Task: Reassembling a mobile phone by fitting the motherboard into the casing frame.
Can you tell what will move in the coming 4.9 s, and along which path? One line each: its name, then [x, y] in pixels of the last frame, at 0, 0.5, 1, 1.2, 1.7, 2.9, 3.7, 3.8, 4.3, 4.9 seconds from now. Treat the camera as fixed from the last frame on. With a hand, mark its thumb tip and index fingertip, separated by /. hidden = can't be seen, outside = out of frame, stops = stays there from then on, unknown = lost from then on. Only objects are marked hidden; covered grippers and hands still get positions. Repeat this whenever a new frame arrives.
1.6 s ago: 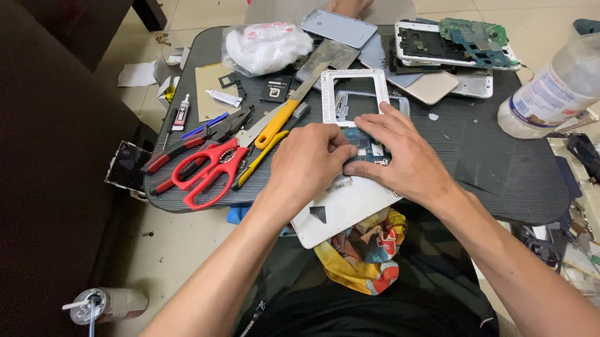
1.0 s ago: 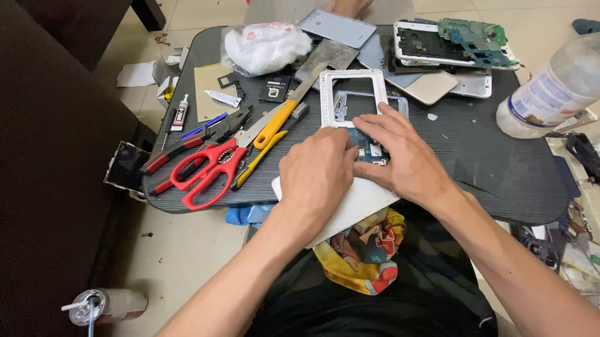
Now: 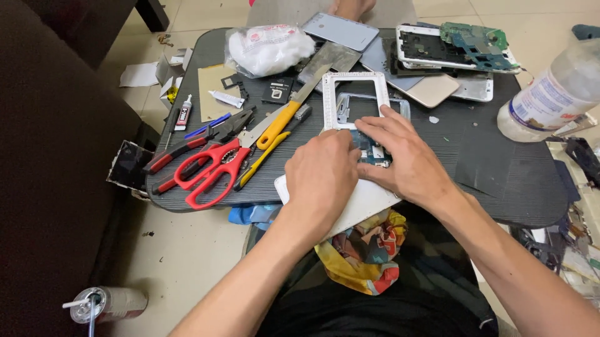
left hand: [355, 153]/[346, 150] [355, 156]/[347, 152] [348, 154]/[343, 152] [345, 161]/[340, 155] [352, 159]/[342, 152] [347, 158]/[342, 148] [356, 162]/[343, 161] [359, 158]/[344, 160] [349, 162]/[338, 166] [355, 158]/[345, 161]

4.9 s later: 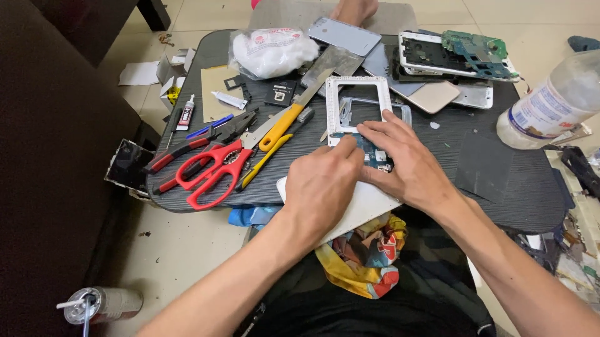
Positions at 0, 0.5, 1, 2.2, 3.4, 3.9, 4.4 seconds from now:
blue phone motherboard: [368, 154] [368, 153] [366, 153] [365, 151] [357, 154] stops
thin metal blade tool: hidden hidden hidden [350, 148] [338, 150] stops
left hand: [359, 160]/[349, 162] [349, 158]/[349, 154] [351, 167]/[346, 155] [348, 152]/[346, 146] [343, 154]/[337, 145] stops
right hand: [352, 176]/[358, 129] [351, 174]/[359, 129] [349, 174]/[359, 129] [346, 171]/[366, 119] [362, 141]/[370, 143] [369, 147]/[368, 144] [361, 141]/[369, 145]

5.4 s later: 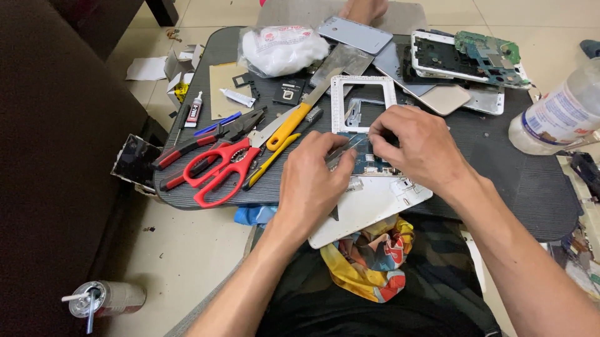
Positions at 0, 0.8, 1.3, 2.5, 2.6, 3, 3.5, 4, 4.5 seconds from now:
thin metal blade tool: [343, 150] [351, 152] [351, 152] [353, 151] [353, 152] [353, 152] [354, 153] [357, 154] [359, 155]
left hand: [351, 153]/[345, 143] [349, 163]/[345, 156] [342, 162]/[341, 158] [349, 161]/[344, 158] [348, 161]/[343, 157] [347, 163]/[342, 157] [346, 163]/[343, 158] [346, 166]/[349, 152] [355, 164]/[346, 158]
right hand: [370, 133]/[379, 140] [375, 126]/[377, 107] [371, 128]/[365, 120] stops

